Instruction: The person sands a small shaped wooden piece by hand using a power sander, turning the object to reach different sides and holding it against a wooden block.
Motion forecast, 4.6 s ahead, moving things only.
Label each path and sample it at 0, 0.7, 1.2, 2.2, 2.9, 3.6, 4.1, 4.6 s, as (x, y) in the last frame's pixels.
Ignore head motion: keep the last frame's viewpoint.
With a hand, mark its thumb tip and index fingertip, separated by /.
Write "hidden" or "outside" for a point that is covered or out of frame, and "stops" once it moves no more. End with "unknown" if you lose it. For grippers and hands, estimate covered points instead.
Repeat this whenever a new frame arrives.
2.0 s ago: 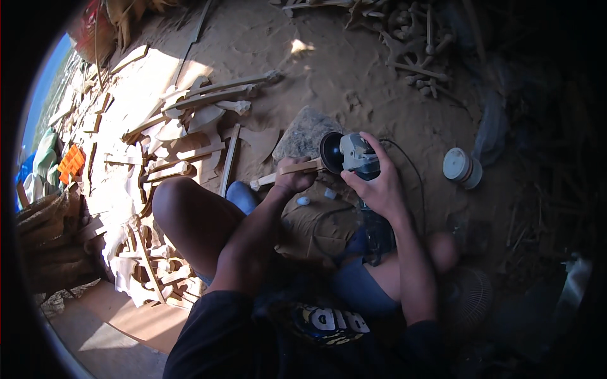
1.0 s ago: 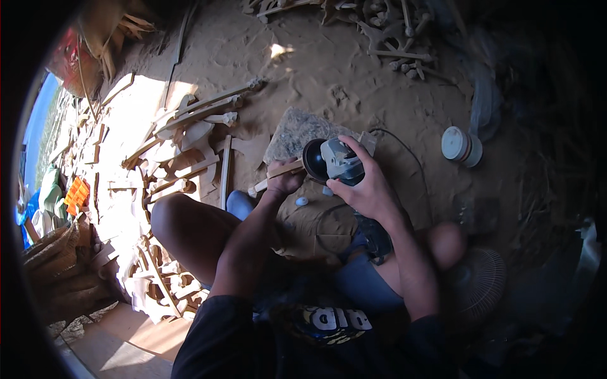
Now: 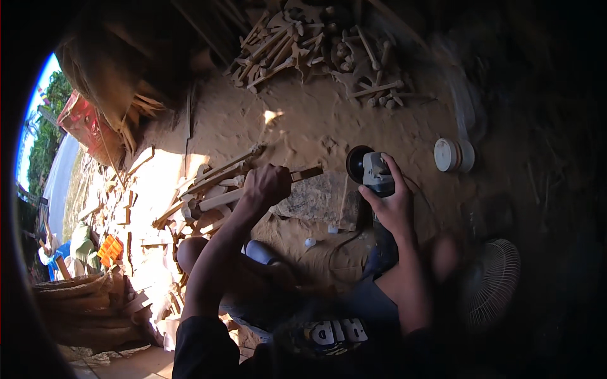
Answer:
carved wooden axe: (256, 188) (257, 212) (254, 212) (253, 212) (255, 213) (252, 212) (254, 213) (301, 217)
angle grinder with sanding disc: (378, 184) (347, 208) (342, 207) (336, 209) (336, 207) (338, 208) (349, 201) (392, 180)
left hand: (284, 181)/(279, 182) (284, 207)/(284, 206) (285, 206)/(284, 206) (282, 204)/(281, 204) (282, 210)/(281, 210) (282, 208)/(281, 208) (282, 206)/(281, 206) (312, 195)/(306, 200)
right hand: (364, 189)/(384, 154) (334, 215)/(345, 180) (331, 216)/(340, 183) (328, 217)/(335, 184) (327, 217)/(335, 182) (329, 217)/(337, 182) (340, 205)/(352, 172) (379, 182)/(404, 155)

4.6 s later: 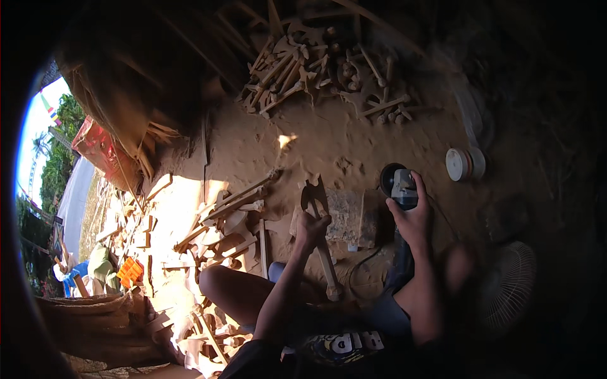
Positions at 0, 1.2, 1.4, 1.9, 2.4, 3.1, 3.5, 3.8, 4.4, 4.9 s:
carved wooden axe: (320, 239) (333, 250) (331, 250) (330, 251) (310, 220) (282, 197) (285, 195) stops
angle grinder with sanding disc: (403, 197) (345, 231) (339, 224) (338, 229) (401, 207) (392, 212) (357, 238) (349, 240) (338, 235) (343, 241)
left hand: (329, 217)/(323, 223) (342, 255)/(341, 248) (339, 255)/(336, 247) (340, 256)/(338, 250) (318, 225)/(315, 219) (275, 181)/(282, 186) (279, 175)/(285, 181) (283, 172)/(289, 179) (281, 174)/(287, 180) (278, 175)/(285, 183)
right hand: (391, 201)/(412, 173) (337, 242)/(343, 208) (331, 235)/(337, 200) (333, 239)/(337, 206) (387, 213)/(406, 181) (380, 220)/(396, 186) (347, 250)/(355, 214) (342, 252)/(347, 217) (332, 246)/(335, 210) (337, 252)/(338, 217)

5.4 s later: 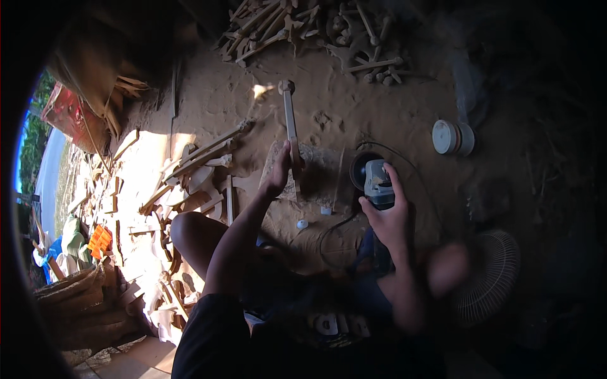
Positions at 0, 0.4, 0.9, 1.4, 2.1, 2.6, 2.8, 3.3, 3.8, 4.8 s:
carved wooden axe: (293, 140) (295, 152) (289, 141) (292, 144) (290, 143) (284, 140) (284, 143) (282, 145) (295, 146) (288, 143)
angle grinder with sanding disc: (378, 193) (392, 181) (349, 183) (345, 177) (347, 187) (336, 178) (340, 179) (338, 170) (361, 191) (382, 180)
left hand: (284, 143)/(301, 155) (280, 150)/(289, 142) (276, 146)/(272, 138) (275, 143)/(278, 123) (267, 141)/(272, 130) (273, 145)/(273, 130) (266, 142)/(271, 125) (264, 146)/(266, 125) (266, 138)/(269, 130) (276, 129)/(250, 110)
right hand: (365, 200)/(385, 166) (379, 180)/(403, 154) (336, 178)/(352, 146) (333, 173)/(346, 140) (336, 180)/(352, 159) (322, 182)/(338, 144) (326, 178)/(341, 144) (324, 174)/(339, 138) (351, 180)/(366, 163) (372, 167)/(394, 151)

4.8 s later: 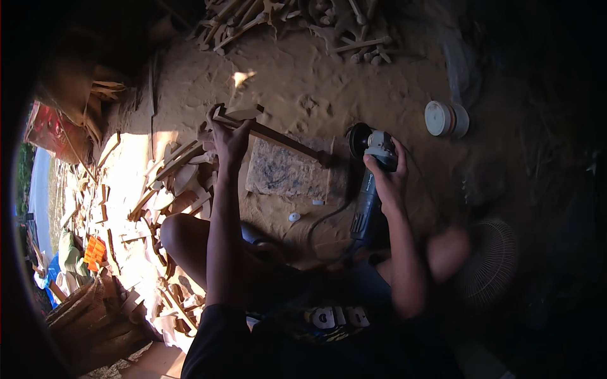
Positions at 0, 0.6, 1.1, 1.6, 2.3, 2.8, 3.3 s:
carved wooden axe: (270, 135) (251, 143) (244, 145) (254, 160) (257, 156) (260, 156) (266, 154)
angle grinder with sanding disc: (376, 171) (388, 174) (375, 175) (334, 199) stops
left hand: (256, 121)/(225, 103) (222, 128)/(182, 124) (229, 124)/(233, 127) (236, 135)/(236, 139) (241, 130)/(244, 135) (248, 129)/(254, 134) (255, 130)/(262, 138)
right hand: (365, 157)/(387, 138) (379, 161)/(402, 142) (362, 172)/(386, 147) (321, 201)/(338, 174) stops

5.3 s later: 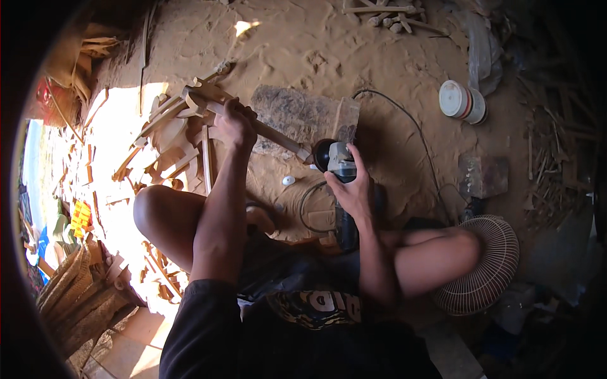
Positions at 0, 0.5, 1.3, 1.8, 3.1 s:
carved wooden axe: (250, 124) (248, 124) (249, 121) (250, 121) (242, 110)
angle grinder with sanding disc: (342, 172) (347, 171) (342, 174) (335, 174) (358, 177)
left hand: (233, 99)/(235, 106) (231, 100)/(233, 107) (231, 101)/(232, 105) (232, 99)/(228, 103) (245, 95)/(241, 109)
right hand: (328, 174)/(348, 147) (332, 171)/(353, 144) (328, 177)/(348, 150) (322, 178)/(342, 145) (346, 177)/(380, 146)

